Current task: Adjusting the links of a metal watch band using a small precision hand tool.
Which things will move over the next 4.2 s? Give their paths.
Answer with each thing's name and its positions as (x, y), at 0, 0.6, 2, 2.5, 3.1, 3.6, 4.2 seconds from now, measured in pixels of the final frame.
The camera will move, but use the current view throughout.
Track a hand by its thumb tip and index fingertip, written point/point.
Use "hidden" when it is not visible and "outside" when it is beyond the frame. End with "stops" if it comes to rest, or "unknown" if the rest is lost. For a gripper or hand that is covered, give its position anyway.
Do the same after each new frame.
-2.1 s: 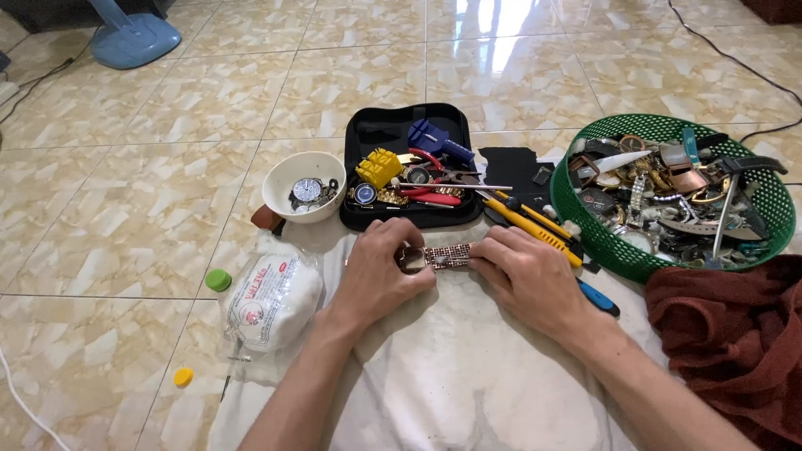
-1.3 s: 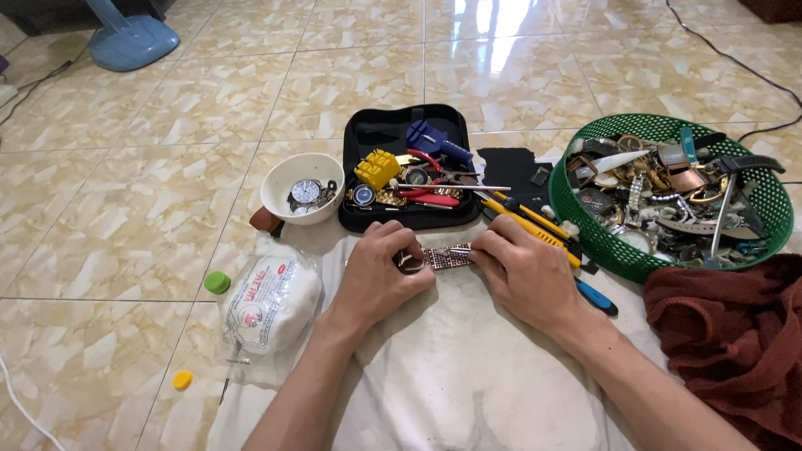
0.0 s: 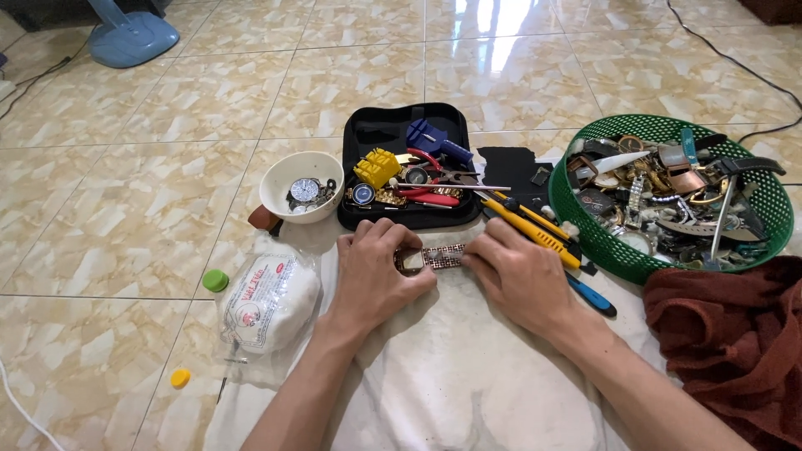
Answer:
small metal tweezers: (457, 261) (459, 253) (460, 250) (471, 259) (472, 251) (468, 249) (462, 257)
left hand: (434, 271)/(420, 250) (437, 270)/(426, 252) (436, 267)/(426, 236) (437, 265)/(424, 244) (436, 270)/(432, 239) (432, 270)/(444, 250) (434, 266)/(428, 242)
right hand: (467, 254)/(470, 258) (466, 251)/(472, 254) (467, 249)/(474, 254) (473, 254)/(483, 260) (477, 251)/(487, 256) (478, 252)/(483, 250) (472, 255)/(475, 258)

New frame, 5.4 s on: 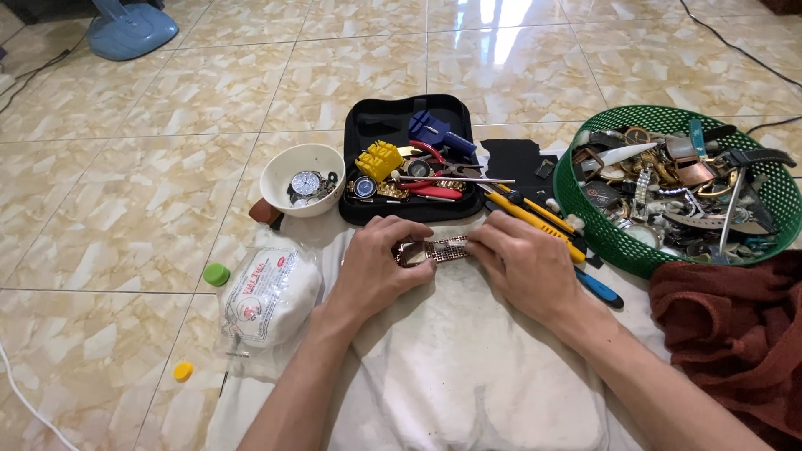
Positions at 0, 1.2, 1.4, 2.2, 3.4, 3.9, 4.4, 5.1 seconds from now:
small metal tweezers: (462, 241) (483, 251) (477, 251) (482, 250) (477, 250) (474, 251) (480, 252) (472, 247)
left hand: (438, 264)/(432, 235) (431, 266)/(427, 233) (431, 267)/(427, 235) (433, 268)/(428, 241) (439, 272)/(447, 251) stops
right hand: (470, 241)/(472, 244) (488, 243)/(491, 242) (482, 254)/(483, 251) (488, 250)/(491, 249) (484, 256)/(486, 250) (479, 257)/(482, 248) (480, 254)/(487, 252) (479, 253)/(481, 247)

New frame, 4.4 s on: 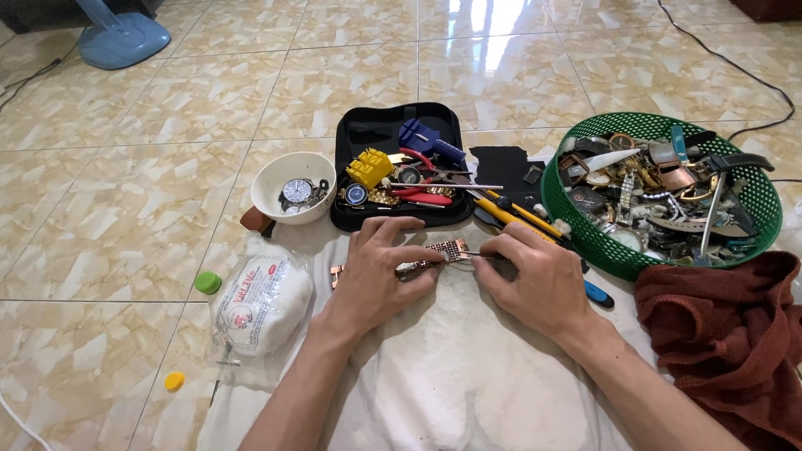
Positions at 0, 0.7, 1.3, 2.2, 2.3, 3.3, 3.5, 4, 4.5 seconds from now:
small metal tweezers: (476, 256) (468, 251) (476, 251) (476, 251) (477, 252) (470, 251) (466, 252) (467, 246) (460, 249)
left hand: (437, 274)/(443, 260) (435, 273)/(444, 258) (435, 272)/(443, 259) (433, 275)/(444, 256) (432, 275)/(443, 256) (429, 272)/(426, 226) stops

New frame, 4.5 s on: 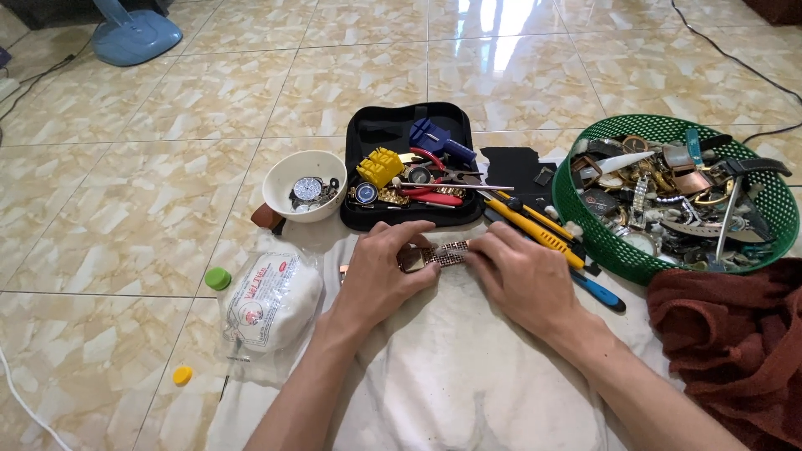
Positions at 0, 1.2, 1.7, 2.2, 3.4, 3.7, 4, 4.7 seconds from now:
small metal tweezers: (465, 249) (462, 252) (468, 251) (463, 252) (485, 250) (490, 250) (486, 249) (480, 258)
left hand: (440, 267)/(436, 225) (439, 269)/(433, 236) (439, 265)/(433, 248) (437, 269)/(440, 253) (437, 265)/(426, 246) stops
right hand: (471, 249)/(474, 251) (469, 254)/(472, 247) (475, 253)/(479, 252) (471, 257)/(474, 251) (494, 246)/(497, 247) (496, 249)/(501, 251) (499, 251)/(504, 251) (490, 259)/(492, 258)

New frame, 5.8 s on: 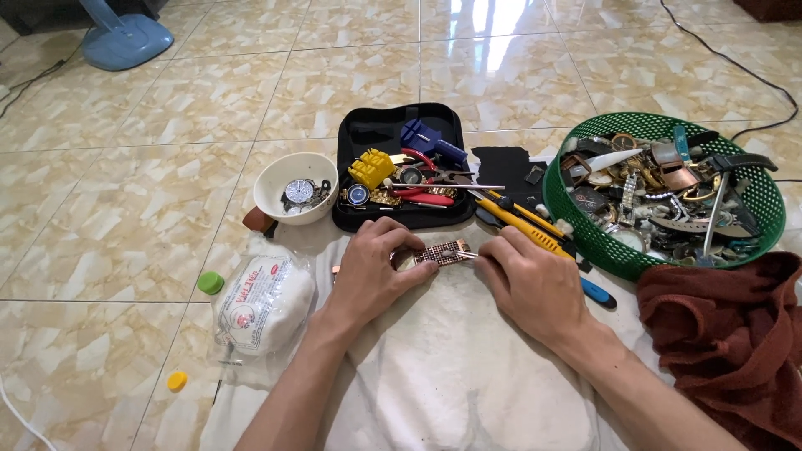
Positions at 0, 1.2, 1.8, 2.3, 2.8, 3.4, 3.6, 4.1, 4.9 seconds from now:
small metal tweezers: (472, 256) (457, 250) (450, 249) (444, 255) (456, 260) (476, 253) (481, 256) (462, 257) (467, 253)
left hand: (436, 268)/(423, 249) (424, 276)/(418, 233) (428, 275)/(418, 233) (428, 274)/(420, 232) (428, 272)/(420, 235) (429, 270)/(419, 241) (430, 270)/(419, 240) (424, 272)/(435, 245) (426, 270)/(434, 237)
right hand: (479, 254)/(487, 256) (465, 250)/(467, 253) (457, 249)/(461, 253) (452, 253)/(454, 257) (463, 262)/(467, 264) (480, 257)/(486, 259) (488, 252)/(490, 259) (469, 258)/(471, 256) (468, 255)/(477, 257)

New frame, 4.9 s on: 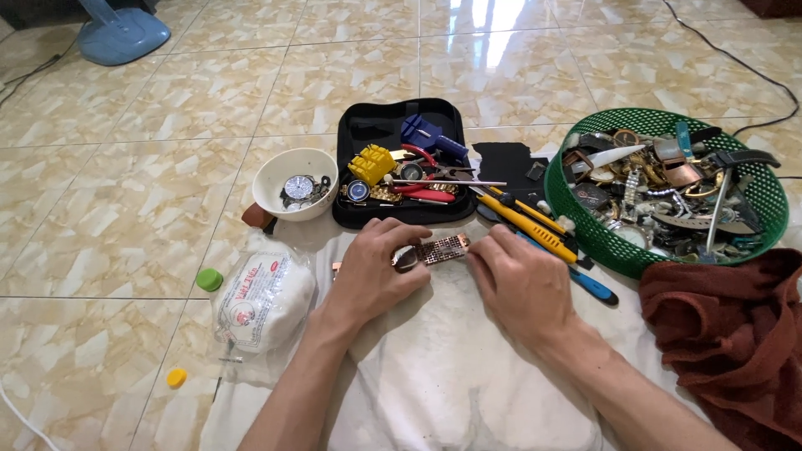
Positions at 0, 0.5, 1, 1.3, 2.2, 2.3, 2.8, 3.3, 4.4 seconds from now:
left hand: (425, 268)/(433, 236) (426, 266)/(429, 255) stops

